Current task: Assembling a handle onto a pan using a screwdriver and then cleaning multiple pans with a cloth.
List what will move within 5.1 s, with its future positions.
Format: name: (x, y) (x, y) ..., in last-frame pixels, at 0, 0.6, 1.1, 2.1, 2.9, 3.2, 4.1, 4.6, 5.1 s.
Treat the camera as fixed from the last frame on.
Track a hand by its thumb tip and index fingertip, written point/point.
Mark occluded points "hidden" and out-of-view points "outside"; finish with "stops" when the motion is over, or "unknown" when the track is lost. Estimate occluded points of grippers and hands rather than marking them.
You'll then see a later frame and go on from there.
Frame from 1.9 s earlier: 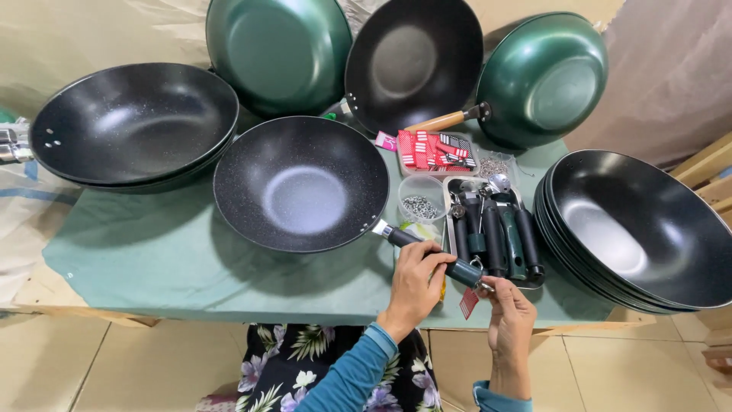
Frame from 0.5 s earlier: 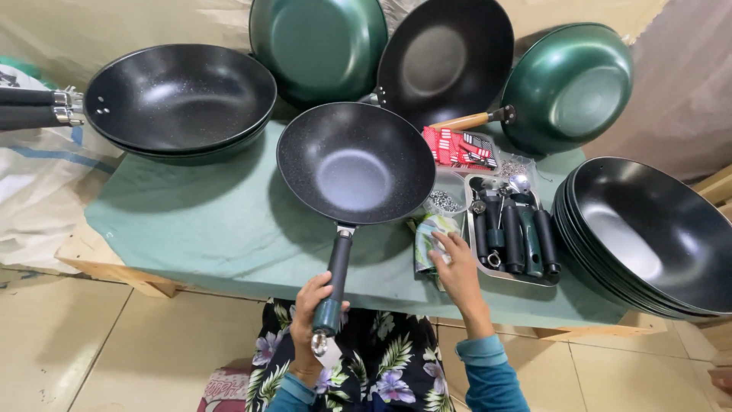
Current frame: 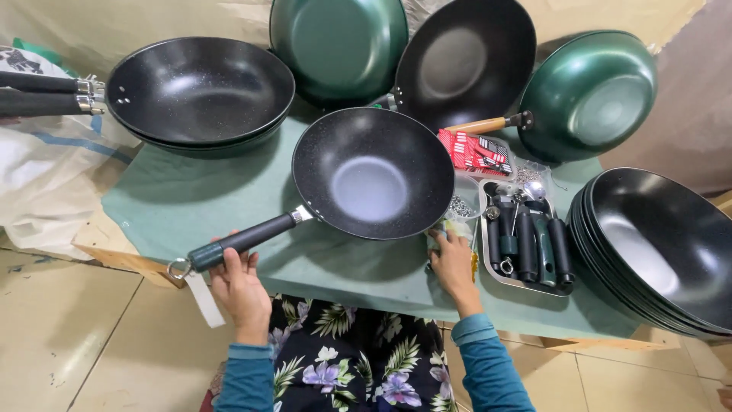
black speckled wok with black and green handle: (373, 174) (364, 179) (366, 180) (365, 190) (371, 184) stops
green and white patterned cloth: (440, 236) (451, 238) (476, 226) (370, 167) (183, 168) (236, 176) (248, 186) (171, 174) (200, 173)
left hand: (225, 248)/(216, 239) (204, 184)/(191, 189) (308, 197)/(269, 190) (264, 192)/(260, 191) (127, 192)/(179, 179) (122, 190)/(179, 174) (115, 188)/(176, 177) (112, 189)/(171, 177) (111, 191)/(170, 182)
right hand: (429, 252)/(428, 233) (457, 245)/(453, 223) (487, 230)/(502, 213) (386, 162)/(400, 132) (178, 197)/(153, 186) (250, 191)/(220, 184) (209, 164)/(234, 164) (191, 193)/(158, 168) (203, 198)/(170, 169)

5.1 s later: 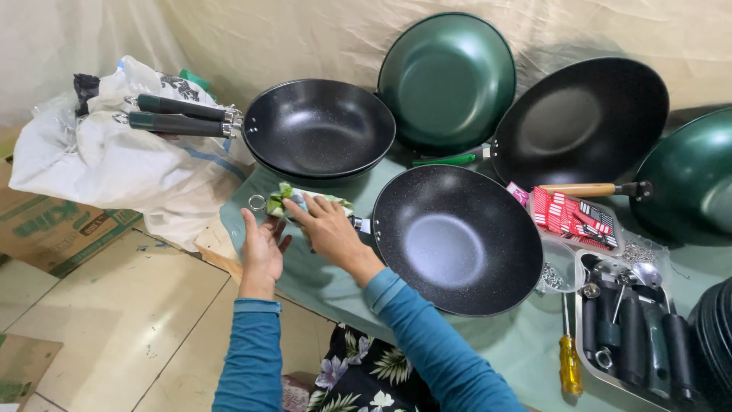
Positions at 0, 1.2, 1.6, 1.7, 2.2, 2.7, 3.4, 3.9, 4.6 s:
black speckled wok with black and green handle: (456, 240) (459, 239) (457, 240) (458, 240) (458, 241) (457, 239) (451, 248) (457, 251) (466, 263)
green and white patterned cloth: (304, 204) (347, 216) (312, 207) (312, 209) (334, 213) (403, 210) (429, 286) (437, 287) (488, 297)
left hand: (235, 209)/(278, 206) (237, 212)/(281, 211) (243, 211)/(280, 208) (240, 211)/(280, 210) (245, 212)/(285, 209) (246, 203)/(282, 204) (310, 215)/(290, 194) (447, 312)/(426, 283) (504, 328)/(497, 303)
right hand: (302, 226)/(283, 198) (356, 231)/(331, 212) (316, 225)/(293, 203) (323, 228)/(293, 214) (336, 233)/(319, 212) (407, 215)/(410, 188) (499, 262)/(503, 242) (532, 303)/(551, 276) (543, 324)/(571, 298)

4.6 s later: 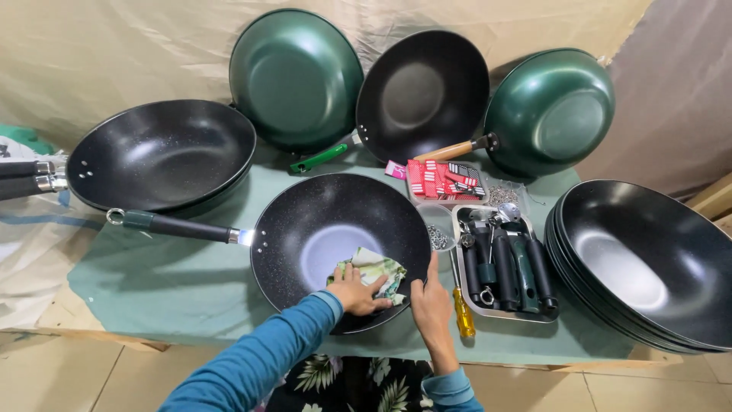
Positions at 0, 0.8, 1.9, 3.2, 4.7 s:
green and white patterned cloth: (373, 276) (355, 189) (287, 233) (336, 292) (349, 242)
left hand: (391, 300)/(385, 277) (375, 211)/(361, 183) (294, 261)/(293, 242) (355, 317)/(345, 297) (367, 263)/(358, 240)

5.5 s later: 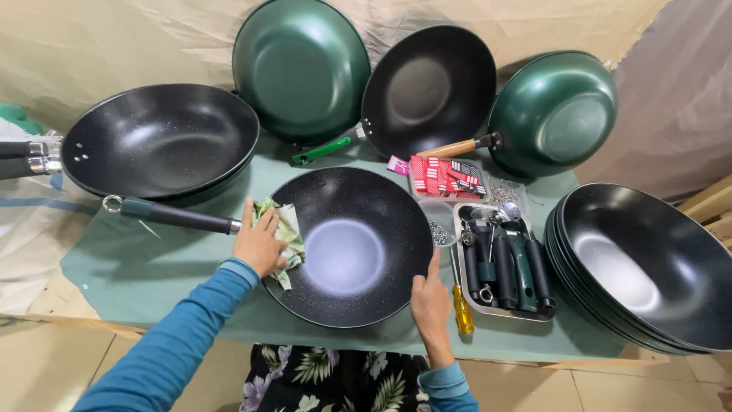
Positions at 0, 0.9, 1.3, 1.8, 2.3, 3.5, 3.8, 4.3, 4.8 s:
green and white patterned cloth: (278, 238) (370, 231) (305, 195) (356, 180) (381, 261) (364, 243) (330, 229) (323, 276) (343, 246)
left hand: (289, 260)/(283, 243) (383, 250)/(384, 228) (304, 217)/(310, 194) (378, 201)/(373, 175) (387, 289)/(398, 267) (386, 271)/(380, 242) (362, 249)/(346, 221) (349, 301)/(333, 273) (371, 267)/(356, 238)

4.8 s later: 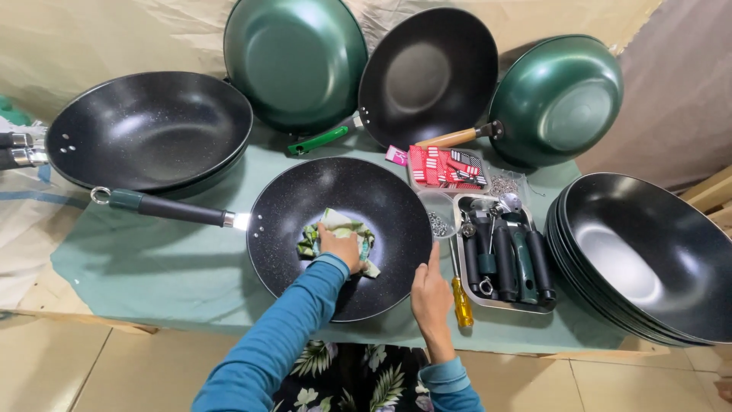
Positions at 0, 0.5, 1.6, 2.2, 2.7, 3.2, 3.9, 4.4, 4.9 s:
green and white patterned cloth: (339, 240) (303, 277) (274, 249) (329, 280) (358, 270) (337, 272) (298, 250) (346, 228) (330, 268)
left hand: (367, 262)/(352, 232) (330, 296)/(302, 295) (289, 265)/(274, 255) (355, 303)/(344, 288) (359, 265)/(365, 251) (225, 233)/(220, 223) (232, 239)/(241, 230) (235, 239)/(243, 228) (239, 239)/(248, 230)
right hand: (424, 267)/(436, 243) (422, 269)/(435, 243) (422, 268)/(434, 242) (423, 267)/(436, 242) (419, 267)/(433, 243) (335, 275)/(324, 249) (302, 291)/(274, 266) (329, 260)/(322, 233) (340, 305)/(315, 289)

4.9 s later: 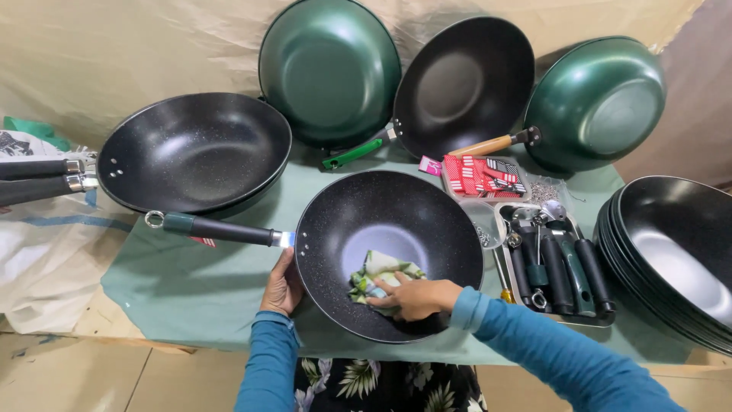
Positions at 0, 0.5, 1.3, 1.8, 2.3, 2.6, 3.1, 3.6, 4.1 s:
green and white patterned cloth: (384, 280) (373, 230) (390, 230) (382, 279) (359, 225) (357, 291) (385, 225) (387, 284) (372, 182)
left hand: (289, 253)/(295, 244) (280, 250)/(296, 245) (277, 249)/(292, 243) stops
right hand: (398, 318)/(370, 302) (366, 267)/(351, 239) (381, 265)/(366, 235) (393, 316)/(369, 301) (353, 266)/(338, 237) (360, 319)/(336, 306) (373, 265)/(364, 237) (392, 321)/(382, 314) (369, 220)/(356, 190)

